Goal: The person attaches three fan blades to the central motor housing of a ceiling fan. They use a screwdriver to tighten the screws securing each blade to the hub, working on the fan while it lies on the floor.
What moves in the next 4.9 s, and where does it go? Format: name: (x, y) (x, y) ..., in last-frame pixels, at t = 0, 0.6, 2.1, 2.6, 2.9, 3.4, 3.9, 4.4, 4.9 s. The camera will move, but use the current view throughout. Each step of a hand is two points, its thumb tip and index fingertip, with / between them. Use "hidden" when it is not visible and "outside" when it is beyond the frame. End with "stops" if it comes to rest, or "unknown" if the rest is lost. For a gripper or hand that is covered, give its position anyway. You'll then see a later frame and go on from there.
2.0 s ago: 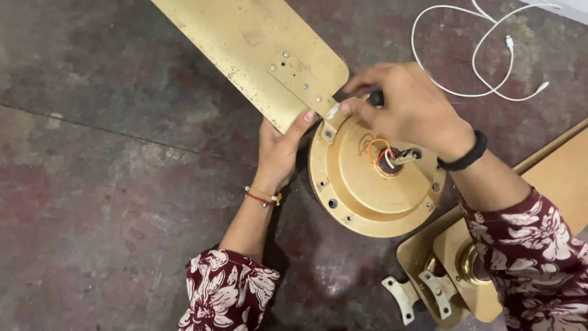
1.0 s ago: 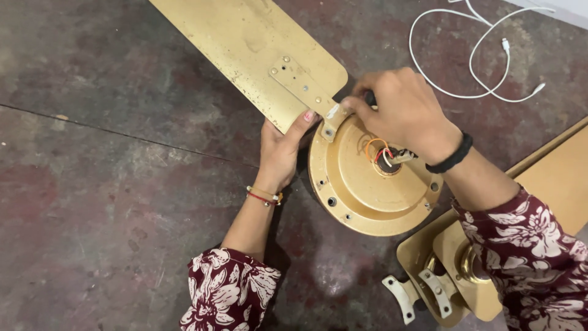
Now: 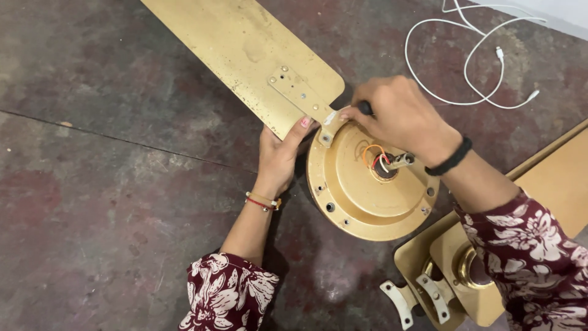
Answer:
gold fan blade with bracket: (244, 52) (247, 49) (249, 55) (247, 58) (250, 61) (251, 64) (247, 65) (248, 66) (253, 66)
round gold fan motor housing: (373, 172) (374, 172) (374, 174) (374, 177) (372, 182) stops
black-handled screwdriver: (365, 108) (360, 112) (358, 111) (385, 106) (369, 114) (381, 111) (389, 106) (383, 117) (374, 112)
left hand: (304, 120)/(306, 106) (303, 120)/(305, 107) (303, 124)/(301, 109) (304, 128)/(301, 120) (307, 129)/(301, 114) (303, 132)/(299, 117) (300, 133)/(298, 116) (302, 133)/(299, 117) (303, 132)/(302, 119)
right hand: (347, 117)/(360, 107) (362, 121)/(349, 109) (349, 122)/(345, 111) (365, 98)/(372, 98) (347, 104)/(350, 103) (354, 98)/(355, 102) (355, 99)/(353, 90) (349, 126)/(347, 117) (344, 130)/(347, 121)

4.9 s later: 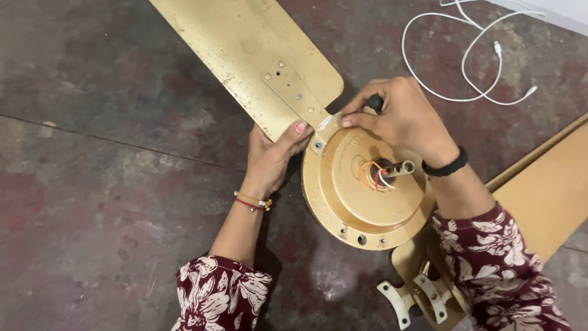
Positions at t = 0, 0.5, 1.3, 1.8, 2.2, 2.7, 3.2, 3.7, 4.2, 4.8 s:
black-handled screwdriver: (375, 103) (369, 103) (384, 105) (366, 97) (384, 93) (374, 100) (368, 100) (382, 98) (386, 97) (423, 77)
small silver screw: hidden hidden (349, 115) (356, 106) (362, 99) (350, 112) (351, 111) (352, 110) (353, 108) (348, 111)
left hand: (300, 122)/(300, 108) (302, 123)/(302, 108) (304, 122)/(302, 106) (302, 121)/(303, 106) (305, 120)/(306, 105) (304, 118)/(304, 103) (302, 116)/(301, 99) (305, 115)/(305, 99) (306, 114)/(309, 100) (302, 117)/(301, 103)
right hand: (344, 121)/(346, 111) (339, 112)/(361, 108) (355, 118)/(351, 106) (339, 112)/(355, 108) (358, 108)/(354, 95) (351, 118)/(350, 104) (340, 114)/(368, 110) (359, 112)/(349, 102) (361, 115)/(352, 102) (469, 56)/(456, 69)

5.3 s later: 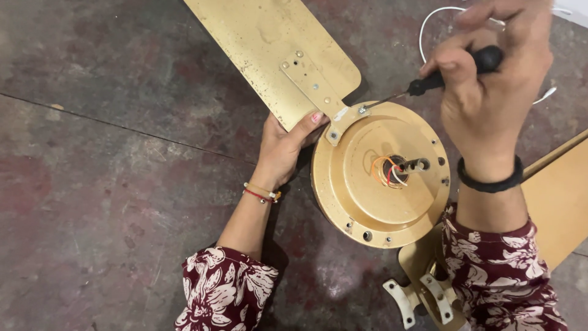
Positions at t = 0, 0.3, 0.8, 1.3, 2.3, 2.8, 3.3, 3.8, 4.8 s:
gold fan blade with bracket: (272, 44) (270, 44) (273, 45) (269, 43) (266, 35) (264, 29) (265, 33) stops
black-handled screwdriver: (432, 81) (425, 89) (424, 77) (418, 73) (419, 77) (424, 69) (411, 83) (417, 83) (414, 74)
small silver screw: (362, 109) (361, 109) (363, 113) (362, 114) (369, 114) (375, 114) stops
right hand: (445, 63)/(464, 38) (461, 57)/(449, 55) (441, 64)/(442, 24) (411, 80)/(423, 31) (421, 53)/(441, 2) (422, 57)/(438, 9) (417, 79)/(417, 41) (414, 61)/(428, 40) (416, 59)/(430, 30)

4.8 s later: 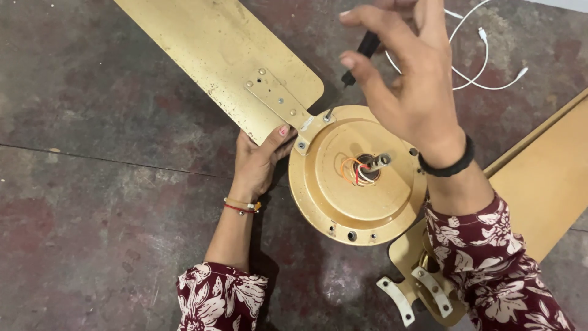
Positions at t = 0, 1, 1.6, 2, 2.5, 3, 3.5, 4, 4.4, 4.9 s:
gold fan blade with bracket: (222, 53) (223, 55) (222, 55) (216, 54) (226, 59) (213, 63) (195, 62) (187, 65) (187, 64) (201, 64)
round gold fan motor housing: (358, 176) (357, 177) (357, 176) (352, 173) (333, 168) (324, 164) (292, 152) (290, 151) (296, 151) (315, 158)
black-handled screwdriver: (353, 72) (355, 89) (353, 85) (346, 81) (386, 137) (410, 171) (415, 160) (405, 175) (430, 148) (410, 159)
small silver screw: (327, 118) (328, 119) (331, 118) (325, 117) (325, 99) stops
left hand: (283, 128)/(281, 111) (283, 128)/(280, 111) (282, 128)/(281, 112) (279, 126)/(276, 111) (271, 123)/(267, 109) (242, 120)/(230, 109) (203, 109)/(190, 98) (205, 110)/(192, 101) (213, 107)/(190, 96) (238, 112)/(212, 104)
right hand: (353, 57)/(356, 28) (372, 78)/(361, 58) (365, 86)/(351, 56) (336, 75)/(357, 59) (427, 139)/(425, 123) (394, 181)/(400, 156) (410, 163)/(395, 138) (386, 200)/(387, 159) (415, 146)/(416, 135) (395, 163)/(393, 147)

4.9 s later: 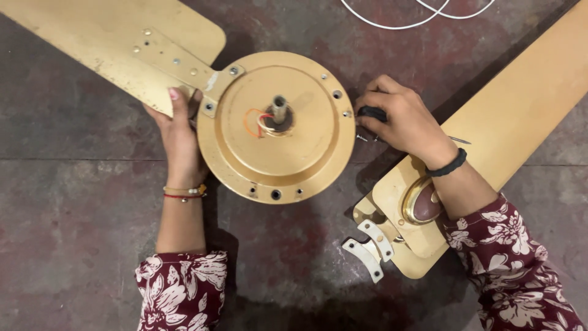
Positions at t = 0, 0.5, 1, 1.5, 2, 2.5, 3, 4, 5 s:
gold fan blade with bracket: (112, 39) (133, 37) (133, 19) (133, 16) (138, 25) (140, 24) (152, 25) (145, 30) (153, 34)
round gold fan motor housing: (277, 128) (276, 133) (296, 135) stops
black-handled screwdriver: (377, 115) (384, 102) (342, 81) (225, 89) (229, 91) (227, 83) (232, 78) (196, 78) (198, 79)
small silver screw: (361, 99) (357, 101) (289, 87) (193, 119) (206, 115) (217, 113) (226, 110) (183, 134) (188, 133)
left hand: (171, 91)/(148, 84) (182, 94)/(177, 88) (192, 92)/(179, 75) (185, 85)/(180, 71) (186, 88)/(184, 76) (194, 88)/(188, 76) (198, 84)/(192, 73) (198, 88)/(196, 81) (199, 86)/(197, 81)
right hand: (361, 122)/(356, 105) (363, 107)/(362, 94) (320, 94)/(311, 64) (214, 115)/(208, 101) (222, 119)/(232, 102) (216, 117)/(227, 100) (211, 101)/(225, 79) (186, 62)/(191, 33) (190, 70)/(176, 25)

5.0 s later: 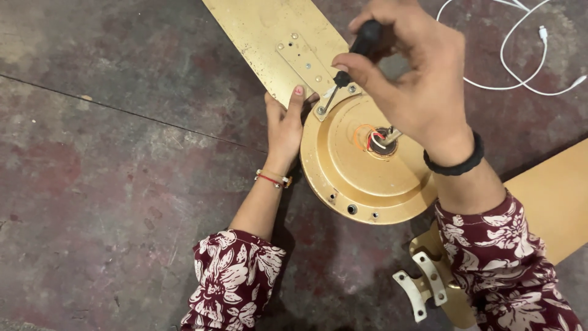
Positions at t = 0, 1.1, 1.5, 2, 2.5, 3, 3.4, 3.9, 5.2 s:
gold fan blade with bracket: (276, 37) (271, 35) (271, 35) (271, 36) (271, 36) (272, 39) (271, 40) (267, 35) (310, 54)
round gold fan motor housing: (370, 153) (371, 151) (371, 152) (371, 153) (370, 153) (369, 154) (369, 154) (370, 153) (371, 137)
black-handled screwdriver: (349, 68) (346, 67) (347, 69) (350, 71) (350, 65) (346, 67) (350, 68) (350, 67) (498, 179)
left hand: (297, 88)/(291, 84) (297, 88)/(290, 85) (297, 88)/(290, 86) (300, 90)/(291, 84) (299, 91)/(290, 86) (299, 91)/(291, 87) (298, 91)/(288, 88) (300, 92)/(290, 87) (432, 221)/(446, 201)
right hand: (343, 60)/(358, 22) (361, 61)/(354, 19) (367, 55)/(352, 20) (356, 43)/(353, 20) (359, 36)/(352, 4) (349, 45)/(351, 10) (362, 36)/(366, 16) (345, 44)/(349, 19) (476, 174)/(477, 172)

